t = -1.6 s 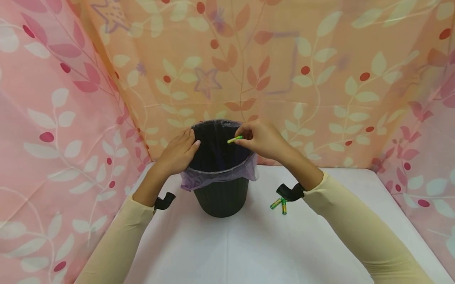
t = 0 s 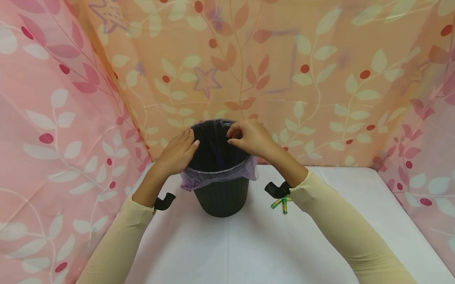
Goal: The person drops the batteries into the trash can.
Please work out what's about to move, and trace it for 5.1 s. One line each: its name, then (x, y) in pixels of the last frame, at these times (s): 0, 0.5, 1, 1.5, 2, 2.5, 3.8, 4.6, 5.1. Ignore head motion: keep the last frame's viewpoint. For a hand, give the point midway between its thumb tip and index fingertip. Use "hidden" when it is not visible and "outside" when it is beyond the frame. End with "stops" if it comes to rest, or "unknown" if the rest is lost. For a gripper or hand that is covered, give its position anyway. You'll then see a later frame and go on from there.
right hand: (227, 140) (239, 143) (257, 151) (269, 162) (277, 175) (281, 187) (284, 193) (286, 196) (287, 199)

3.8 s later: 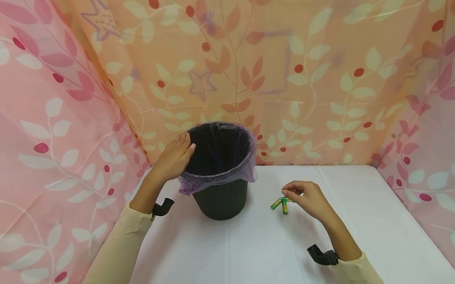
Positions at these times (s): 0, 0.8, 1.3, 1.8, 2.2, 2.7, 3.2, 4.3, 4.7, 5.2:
green and gold battery: (285, 207) (285, 207) (285, 207) (285, 207) (284, 206) (284, 206) (285, 203) (289, 195) (287, 194) (285, 191)
right hand: (283, 193) (285, 197) (286, 199) (287, 206) (285, 212) (287, 212) (291, 209) (288, 197) (284, 195) (282, 193)

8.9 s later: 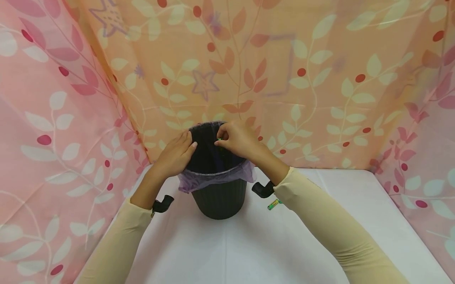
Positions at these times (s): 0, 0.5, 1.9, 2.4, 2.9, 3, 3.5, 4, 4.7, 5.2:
right hand: (215, 142) (215, 142) (243, 159) (255, 163) (266, 167) (268, 168) (277, 177) (284, 186) (290, 196) (290, 199)

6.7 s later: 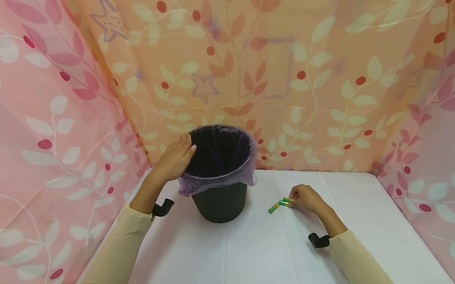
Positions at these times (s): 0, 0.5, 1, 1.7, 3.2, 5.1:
green and gold battery: (289, 200) (288, 194) (285, 183) (270, 231) hidden hidden
right hand: (290, 205) (289, 198) (286, 187) (279, 181) outside outside

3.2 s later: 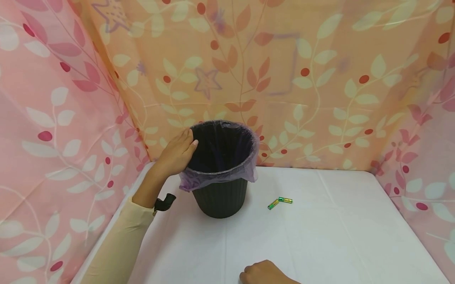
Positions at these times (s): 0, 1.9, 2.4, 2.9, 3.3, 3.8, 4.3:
green and gold battery: hidden hidden hidden hidden (249, 261) (249, 200) (237, 155)

